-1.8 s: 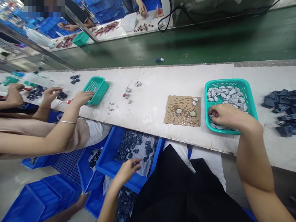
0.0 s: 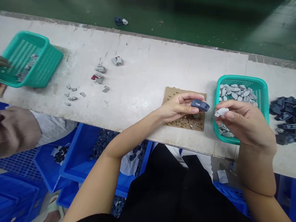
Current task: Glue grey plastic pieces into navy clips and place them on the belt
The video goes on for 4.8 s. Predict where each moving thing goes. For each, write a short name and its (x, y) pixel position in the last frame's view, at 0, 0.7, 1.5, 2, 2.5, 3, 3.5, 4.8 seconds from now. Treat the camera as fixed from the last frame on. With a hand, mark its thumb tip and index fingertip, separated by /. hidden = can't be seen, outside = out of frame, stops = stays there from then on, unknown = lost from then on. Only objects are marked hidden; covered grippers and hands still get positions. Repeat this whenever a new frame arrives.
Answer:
navy clip: (200, 105) (197, 100) (198, 98) (195, 90) (193, 89) (181, 88) (182, 89) (203, 112)
grey plastic piece: (222, 112) (228, 113) (218, 109) (203, 114) (199, 115) (198, 115) (197, 115) hidden
left hand: (199, 113)/(203, 100) (196, 109)/(198, 96) (196, 96)/(199, 90) (191, 88)/(200, 85) (190, 92)/(198, 80) (177, 82)/(179, 89) (191, 94)/(190, 85) (206, 119)/(205, 111)
right hand: (222, 113)/(217, 108) (221, 118)/(221, 110) (216, 111)/(214, 105) (204, 111)/(202, 112) (199, 112)/(199, 113) (196, 112)/(198, 112) (196, 112)/(198, 112) unknown

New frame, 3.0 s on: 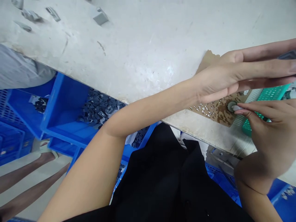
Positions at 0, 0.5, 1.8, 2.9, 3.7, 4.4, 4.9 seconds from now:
navy clip: (290, 57) (284, 59) (271, 113) (265, 114) hidden hidden outside
grey plastic piece: (237, 108) (235, 107) hidden (277, 122) hidden hidden outside

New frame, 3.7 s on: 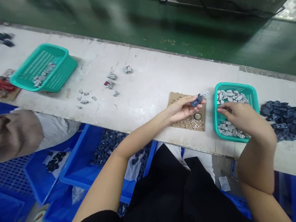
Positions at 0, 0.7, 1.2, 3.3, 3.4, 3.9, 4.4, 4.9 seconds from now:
navy clip: (197, 101) (197, 82) (195, 46) (187, 43) stops
grey plastic piece: (205, 94) (202, 80) (200, 48) (191, 44) stops
navy clip: hidden hidden hidden hidden hidden (147, 143) (191, 100) (186, 97)
grey plastic piece: hidden hidden hidden (235, 106) (235, 108) (222, 113) (213, 110) (201, 112)
left hand: (200, 96)/(201, 100) (186, 85)/(185, 80) (186, 50)/(183, 47) (149, 174)/(147, 171) (145, 175)/(142, 172) (148, 146)/(152, 138) (194, 107)/(194, 101) (184, 89)/(190, 91)
right hand: (219, 107)/(217, 110) (215, 114)/(215, 110) (222, 105)/(222, 99) (242, 108)/(226, 102) (240, 108)/(226, 103) (229, 114)/(217, 113) (213, 111)/(209, 109) (204, 109)/(200, 111)

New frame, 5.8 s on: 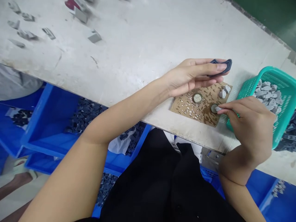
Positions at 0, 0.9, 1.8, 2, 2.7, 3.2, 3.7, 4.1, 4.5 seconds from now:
navy clip: (221, 68) (225, 78) (228, 101) (228, 100) hidden hidden outside outside outside
grey plastic piece: (218, 109) (232, 105) (240, 107) (237, 107) hidden hidden outside outside outside
left hand: (220, 70)/(225, 66) (226, 79)/(232, 79) (235, 110)/(230, 103) (234, 110)/(228, 103) (227, 100)/(219, 95) (211, 72)/(213, 65) (229, 18)/(221, 10) outside outside
right hand: (224, 106)/(218, 111) (239, 100)/(230, 104) (244, 103)/(243, 104) (250, 102)/(242, 104) (239, 102)/(240, 95) (232, 102)/(228, 104) (231, 99)/(228, 98) (232, 100)/(226, 98) (231, 100)/(225, 99)

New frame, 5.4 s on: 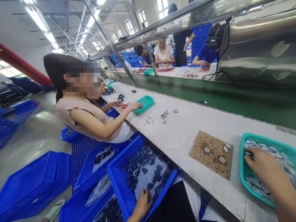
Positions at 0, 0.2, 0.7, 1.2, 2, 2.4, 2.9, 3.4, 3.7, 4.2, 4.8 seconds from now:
navy clip: hidden hidden hidden hidden (191, 140) (212, 128) (218, 139) (214, 137) (214, 136) (214, 137) (217, 134)
grey plastic piece: hidden hidden hidden hidden (253, 148) (254, 146) (233, 146) (230, 145) (229, 147) (229, 145) (224, 149)
left hand: (151, 204)/(150, 196) (153, 211)/(151, 202) (160, 201)/(156, 201) unknown
right hand: (246, 152)/(244, 151) (246, 152)/(243, 151) (247, 152)/(242, 152) (246, 152)/(242, 152) (251, 149)/(248, 148) (250, 145)/(250, 144) (233, 144)/(230, 142) (229, 145)/(230, 145) (229, 148)/(226, 143) (228, 148)/(227, 143) (227, 149)/(222, 148)

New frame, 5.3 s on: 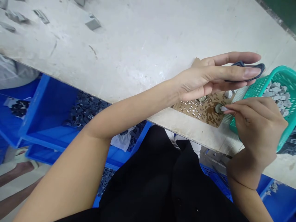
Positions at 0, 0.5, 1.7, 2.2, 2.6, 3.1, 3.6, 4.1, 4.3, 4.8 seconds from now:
navy clip: (248, 72) (247, 73) (243, 105) (243, 107) (240, 107) (237, 103) (232, 65) (225, 45) (224, 45) (231, 16)
grey plastic piece: (224, 109) (222, 109) hidden (258, 114) (253, 114) (251, 109) (244, 66) (234, 50) (233, 50) (238, 21)
left hand: (246, 72)/(263, 61) (234, 69)/(259, 63) (255, 116)/(242, 103) (247, 117)/(240, 105) (251, 119)/(236, 105) (249, 112)/(234, 102) (231, 71)/(234, 58) (230, 52)/(220, 35) (229, 52)/(219, 34) (231, 10)/(233, 6)

